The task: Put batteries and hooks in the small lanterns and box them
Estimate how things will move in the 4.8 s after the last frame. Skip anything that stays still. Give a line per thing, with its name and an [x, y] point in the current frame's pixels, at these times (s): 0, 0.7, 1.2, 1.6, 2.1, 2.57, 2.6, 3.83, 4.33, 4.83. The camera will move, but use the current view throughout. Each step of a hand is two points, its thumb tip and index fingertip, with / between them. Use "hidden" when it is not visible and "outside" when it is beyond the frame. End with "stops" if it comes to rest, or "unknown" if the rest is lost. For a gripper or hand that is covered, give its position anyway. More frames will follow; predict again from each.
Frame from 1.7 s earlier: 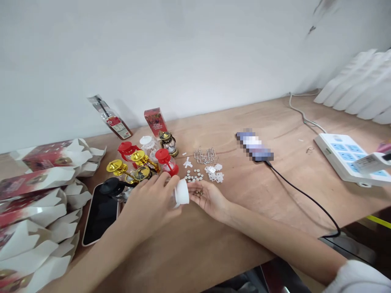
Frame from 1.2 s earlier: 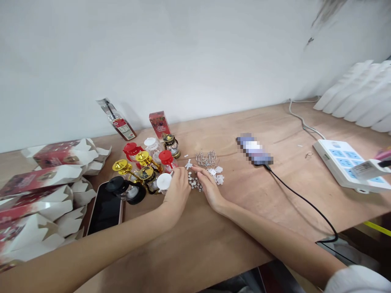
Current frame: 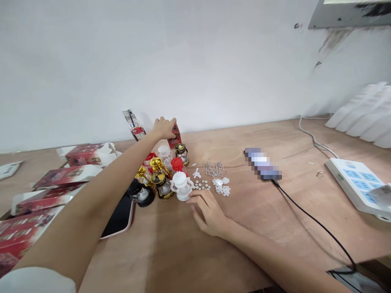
red lantern box: [173, 134] [175, 206] [182, 207] [196, 199] [188, 203] [191, 202] [191, 202] [204, 225] [237, 154] [241, 153]
small black lantern: hidden hidden hidden hidden hidden hidden hidden [136, 245] [181, 217] [181, 215]
left hand: [175, 138]/[174, 125] [155, 219]/[146, 190] [157, 209]/[167, 197] [164, 210]/[166, 201] [160, 234]/[171, 230] [161, 245]/[173, 235] [164, 244]/[175, 230] [106, 237]/[102, 220] [169, 200]/[164, 191] [189, 224]/[175, 199]
right hand: [195, 209]/[185, 205] [207, 237]/[208, 189] [213, 197]/[205, 184] [223, 186]/[210, 178] [218, 190]/[209, 180] [222, 189]/[210, 179] [222, 188]/[210, 178] [231, 220]/[208, 187] [227, 167]/[244, 159] [228, 168]/[249, 158]

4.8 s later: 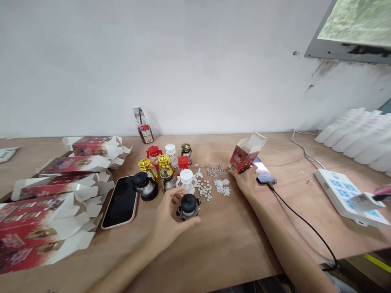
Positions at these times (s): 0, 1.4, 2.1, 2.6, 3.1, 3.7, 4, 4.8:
small black lantern: [189, 208] [198, 213] [202, 216] [192, 214] [175, 215] [183, 218] [183, 215] [183, 214]
metal wire hook: hidden hidden [215, 198] [224, 171] hidden hidden hidden hidden
white battery cover: hidden hidden hidden hidden [175, 215] [187, 216] [187, 214] [187, 212]
left hand: [196, 216]/[183, 193] [192, 223]/[192, 209] [194, 224]/[194, 214] [181, 221]/[180, 208] [187, 216]/[178, 199] [187, 218]/[189, 203] [188, 216]/[187, 200] [187, 216]/[186, 199]

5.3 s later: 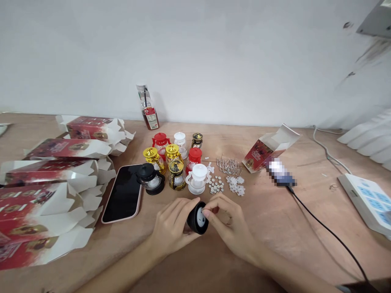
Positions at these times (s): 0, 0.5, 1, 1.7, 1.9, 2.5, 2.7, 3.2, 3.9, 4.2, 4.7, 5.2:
small black lantern: [196, 218] [197, 220] [196, 217] [195, 216] [196, 218] [196, 221] [197, 223] [195, 217] [196, 214] [201, 219] [194, 222] [176, 208]
white battery cover: [201, 216] [204, 219] [234, 181] hidden hidden hidden hidden hidden hidden hidden hidden hidden
handful of button batteries: hidden hidden [201, 216] hidden hidden hidden hidden [200, 216] [222, 194] [229, 187] [223, 186] hidden
left hand: [201, 221]/[201, 202] [201, 223]/[200, 203] [202, 221]/[200, 200] [202, 222]/[199, 199] [202, 222]/[199, 201] [202, 225]/[201, 204] [202, 225]/[202, 205] [201, 219]/[200, 199] [213, 225]/[223, 214] [198, 215]/[209, 203] [194, 219]/[197, 197] [191, 229]/[203, 221]
right hand: [205, 210]/[205, 219] [208, 211]/[210, 220] [232, 182]/[233, 186] [204, 225]/[196, 217] [202, 224]/[196, 222] [198, 225]/[200, 225] [200, 221]/[201, 229] [216, 206]/[214, 210] [217, 209]/[213, 208] [229, 177]/[229, 177] [229, 177]/[229, 175] [262, 170]/[274, 161]

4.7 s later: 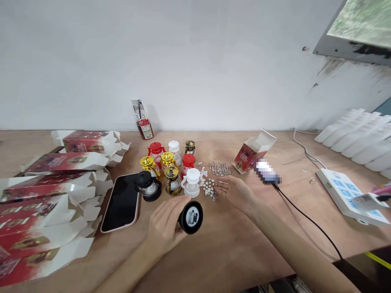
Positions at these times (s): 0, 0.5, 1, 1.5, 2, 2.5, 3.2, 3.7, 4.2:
red lantern box: [249, 155] [249, 155] [248, 155] [213, 170] [116, 82] [140, 116] [125, 116] [132, 115] [124, 103]
small black lantern: [189, 217] [173, 209] [172, 202] [171, 205] stops
left hand: [190, 218]/[192, 198] [188, 230]/[198, 221] [166, 210]/[188, 208] [196, 229]/[185, 182] [104, 70]/[116, 72] [133, 109]/[136, 104] [119, 110]/[121, 107] [128, 107]/[128, 102] [113, 97]/[112, 89]
right hand: [220, 179]/[220, 177] [248, 170]/[257, 161] [246, 157]/[259, 141] [222, 178]/[252, 136] [150, 117]/[166, 78] [159, 134]/[168, 129] [162, 142]/[157, 139] [165, 133]/[167, 146] [164, 140]/[155, 127]

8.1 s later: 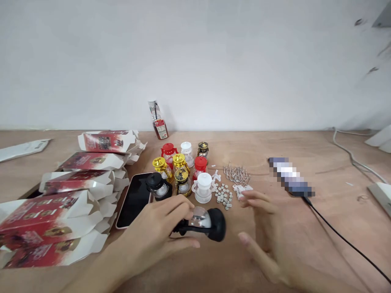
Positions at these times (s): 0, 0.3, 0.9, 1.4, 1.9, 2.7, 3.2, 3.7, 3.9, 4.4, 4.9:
small black lantern: [199, 222] [199, 222] [200, 227] [205, 228] [209, 230] [207, 226] [196, 207] [203, 211] [208, 222] [207, 223] [200, 214]
silver button battery: hidden hidden [224, 201] [228, 232] [216, 235] [211, 231] stops
silver button battery: hidden hidden hidden hidden hidden [220, 208] [220, 212] [223, 216] [224, 229] [213, 230] hidden
left hand: [199, 238]/[192, 222] [207, 235]/[203, 203] [208, 232]/[210, 214] [207, 231]/[212, 212] [207, 232]/[215, 216] [205, 227]/[213, 212] [196, 210]/[209, 202] [202, 215]/[203, 196] [208, 223]/[210, 207] [208, 220]/[213, 210] [199, 212]/[204, 201]
right hand: [250, 247]/[251, 214] [219, 237]/[217, 211] [227, 202]/[224, 203] [233, 234]/[229, 237] [225, 240]/[215, 240] [223, 210]/[220, 210] [223, 210]/[224, 217] [227, 215]/[222, 217] [228, 228]/[226, 233] [221, 232]/[214, 233] [213, 239]/[211, 231]

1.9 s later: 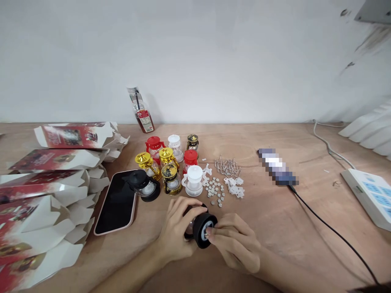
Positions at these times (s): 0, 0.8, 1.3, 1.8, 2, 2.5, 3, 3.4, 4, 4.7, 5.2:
small black lantern: [200, 229] [197, 225] [186, 206] [193, 210] [199, 221] [197, 222] [190, 213] [193, 215] [198, 222] [196, 219] [196, 218]
silver button battery: [207, 234] [202, 228] [203, 229] [203, 231] [203, 231] [203, 231] [203, 231] [204, 239] [207, 226] hidden hidden
silver button battery: hidden [211, 203] [211, 207] [214, 213] [215, 227] [204, 228] hidden hidden hidden hidden hidden
left hand: [198, 229]/[206, 213] [196, 225]/[204, 209] [186, 208]/[199, 199] [192, 213]/[193, 193] [199, 220]/[200, 204] [198, 218]/[204, 207] [190, 210]/[194, 198] [189, 212]/[197, 200] [197, 217]/[204, 207] [192, 215]/[200, 204] [193, 214]/[201, 205]
right hand: [217, 238]/[206, 240] [214, 205]/[211, 205] [214, 205]/[215, 212] [219, 210]/[214, 213] [220, 225]/[218, 231] [213, 229]/[206, 231] [205, 235]/[203, 227] [209, 235]/[209, 239] [216, 227]/[210, 227] [220, 204]/[216, 203] [214, 205]/[219, 210]

